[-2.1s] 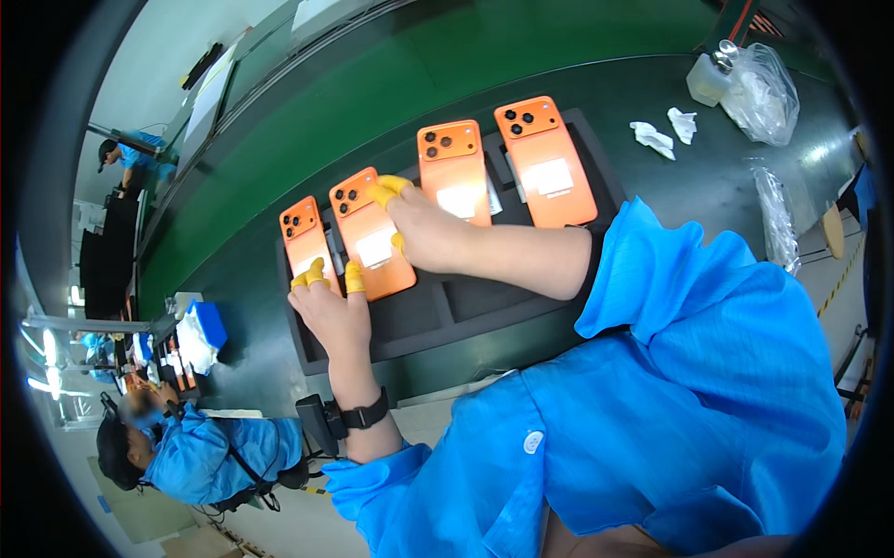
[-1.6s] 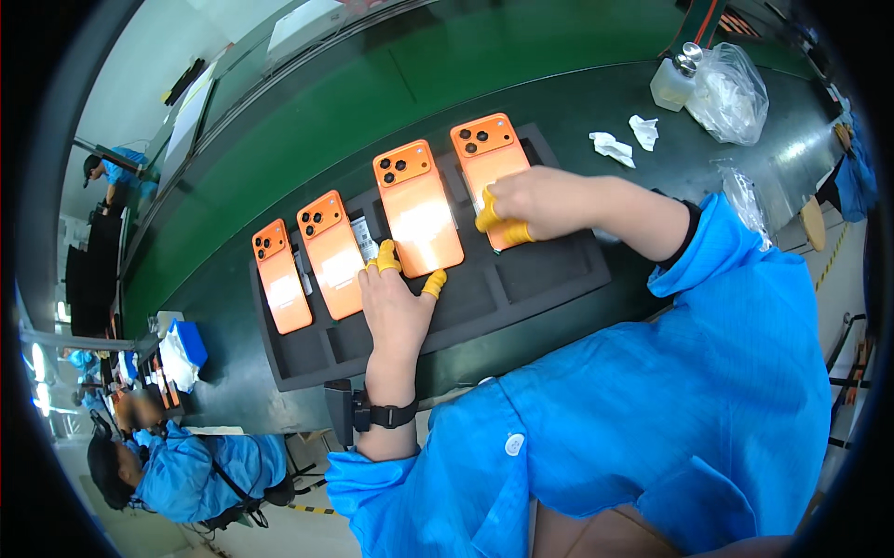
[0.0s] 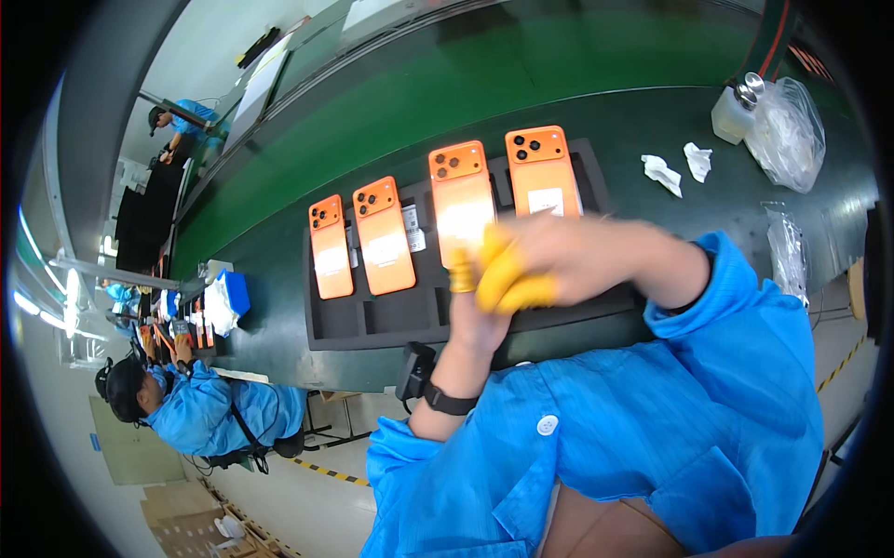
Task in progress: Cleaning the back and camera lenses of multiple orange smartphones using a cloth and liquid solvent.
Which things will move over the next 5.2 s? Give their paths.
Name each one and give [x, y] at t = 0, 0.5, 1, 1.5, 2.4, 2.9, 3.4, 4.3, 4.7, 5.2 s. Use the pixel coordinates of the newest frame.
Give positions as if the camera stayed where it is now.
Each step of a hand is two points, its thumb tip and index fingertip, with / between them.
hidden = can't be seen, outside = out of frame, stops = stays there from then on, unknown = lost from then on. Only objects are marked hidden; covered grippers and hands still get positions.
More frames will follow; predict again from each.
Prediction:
clear protective film: [475, 265] [391, 336] [430, 326] [501, 311] [388, 392] [359, 347] [428, 307] [442, 327] [449, 350] [481, 362]
clear protective film: [464, 211] [464, 211] [466, 207] [462, 118] [348, 351] hidden hidden hidden hidden hidden
clear protective film: [386, 248] [386, 248] [386, 248] [386, 248] [386, 248] [386, 248] [375, 248] [381, 315] hidden hidden
left hand: [476, 257]/[514, 232] [374, 317]/[377, 296] [437, 327]/[438, 302] [476, 309]/[478, 296] [369, 373]/[384, 338] [374, 347]/[362, 328] [411, 330]/[408, 307] [431, 368]/[440, 292] [423, 394]/[454, 311] [453, 373]/[485, 362]
right hand: [518, 292]/[512, 287] [468, 265]/[441, 243] [457, 262]/[450, 257] [479, 69]/[464, 72] [396, 367]/[389, 359] [386, 286]/[380, 279] [382, 268]/[381, 270] [448, 379]/[434, 375] [469, 417]/[437, 376] [471, 418]/[448, 424]

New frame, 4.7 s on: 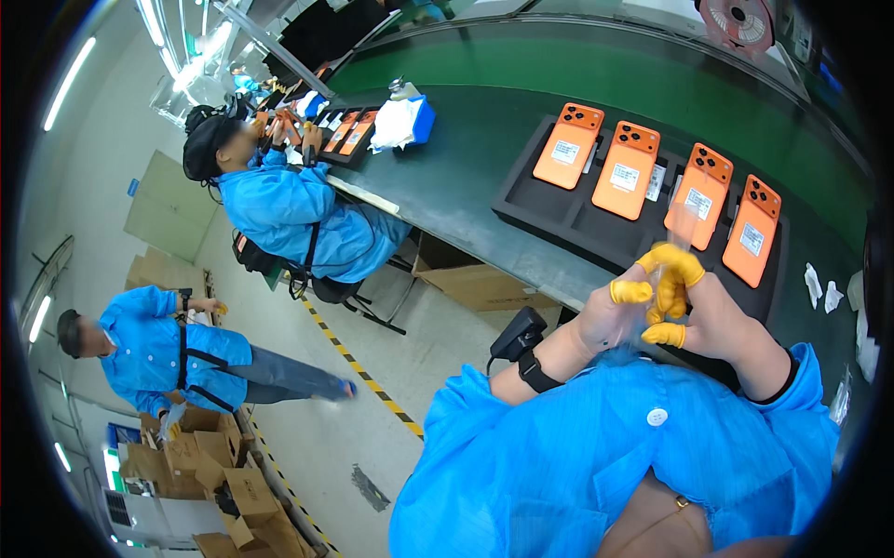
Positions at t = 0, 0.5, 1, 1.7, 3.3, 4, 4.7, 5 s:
clear protective film: [657, 279] [652, 307] [805, 299] [856, 323] [700, 456] hidden hidden hidden
open cardboard box: [472, 279] [472, 279] [451, 271] [433, 268] hidden [471, 301] stops
left hand: [645, 293]/[682, 251] [636, 304]/[660, 312] [516, 279]/[507, 274] [498, 287]/[489, 282] [604, 309]/[602, 296] [481, 327]/[480, 323] [460, 377]/[455, 374] [461, 338]/[454, 340]
right hand: [650, 340]/[650, 289] [650, 343]/[641, 333] [827, 278]/[836, 252] unknown

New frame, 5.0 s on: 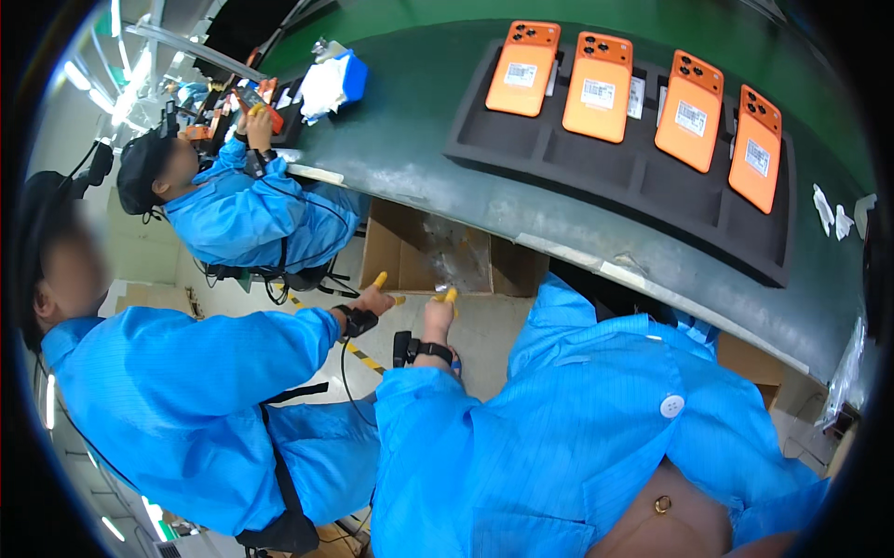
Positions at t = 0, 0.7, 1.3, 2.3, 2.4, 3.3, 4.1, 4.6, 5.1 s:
open cardboard box: [444, 255] [439, 261] [441, 257] [415, 280] [414, 282] [431, 259] stops
left hand: [448, 298]/[441, 302] [459, 304]/[464, 318] [465, 305]/[468, 316] [426, 314]/[435, 318] [420, 326]/[428, 333] [690, 78]/[697, 67] [751, 125]/[774, 121] [717, 143]/[715, 146] [730, 192]/[713, 152]
right hand: [701, 347]/[701, 345] [703, 369]/[704, 368] [703, 366]/[704, 365] [821, 281]/[818, 258] [850, 208]/[850, 191] [735, 135]/[734, 79] [752, 175]/[745, 140] [804, 109]/[808, 87] [772, 108]/[774, 97]

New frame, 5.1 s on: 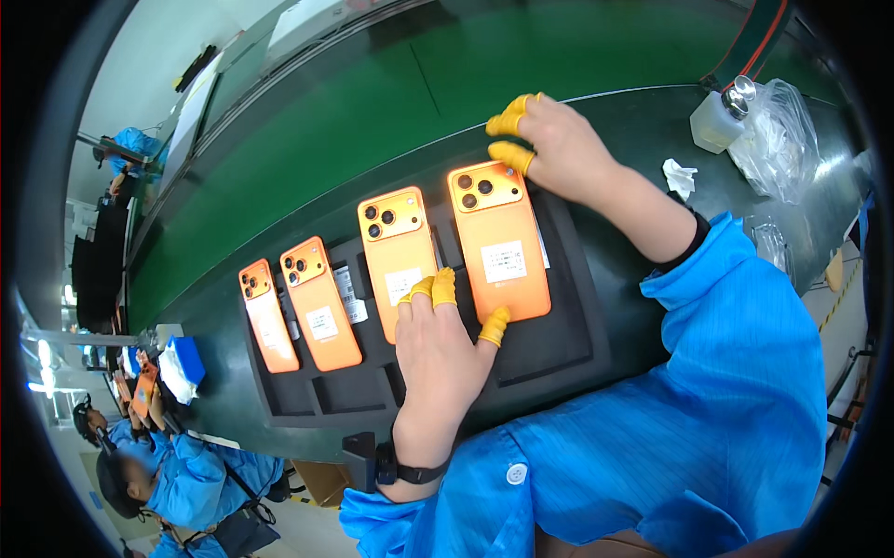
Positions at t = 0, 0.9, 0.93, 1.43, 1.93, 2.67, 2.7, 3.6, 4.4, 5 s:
orange smartphone: [499, 243] [484, 248] [483, 249] [482, 254] [491, 245] [514, 251] [514, 251] [502, 253] stops
left hand: [492, 314]/[450, 289] [521, 335]/[453, 285] [521, 336]/[453, 285] [517, 342]/[453, 287] [522, 332]/[451, 275] [527, 336]/[502, 315] [528, 337]/[504, 316] [472, 331]/[432, 305] [442, 329]/[349, 302] [429, 331]/[362, 315]
right hand: [501, 149]/[500, 127] [478, 157]/[473, 149] [475, 160]/[469, 151] [464, 165]/[447, 155] [475, 171]/[464, 152] [522, 166]/[489, 150] [522, 166]/[488, 150] [503, 175]/[487, 164] [502, 149]/[487, 121] [505, 155]/[489, 130]

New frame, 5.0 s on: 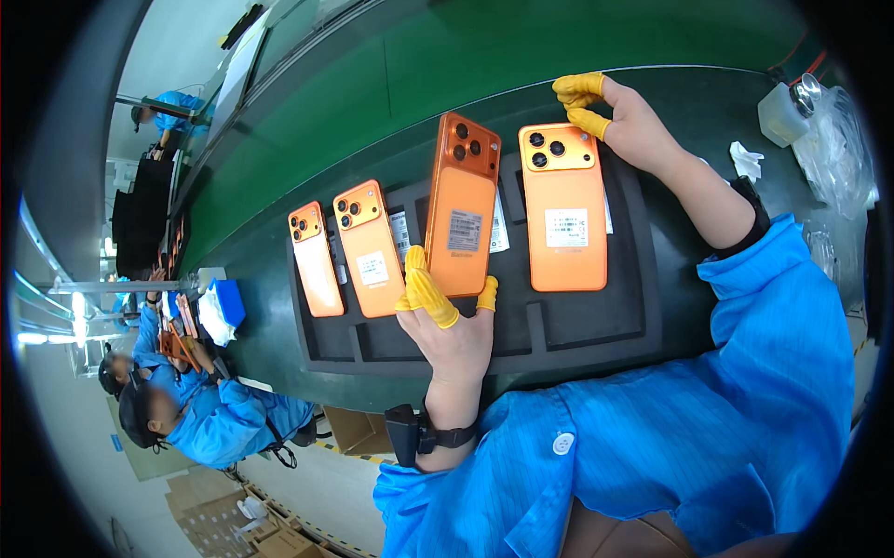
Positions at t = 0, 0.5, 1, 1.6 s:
orange smartphone: [461, 205] [454, 216] [481, 227] [481, 227]
left hand: [482, 283]/[417, 258] [496, 287]/[410, 252] [525, 363]/[482, 331] [491, 346]/[466, 328]
right hand: [575, 113]/[560, 87] [572, 119]/[558, 98] [559, 114]/[553, 89] [661, 126]/[650, 94]

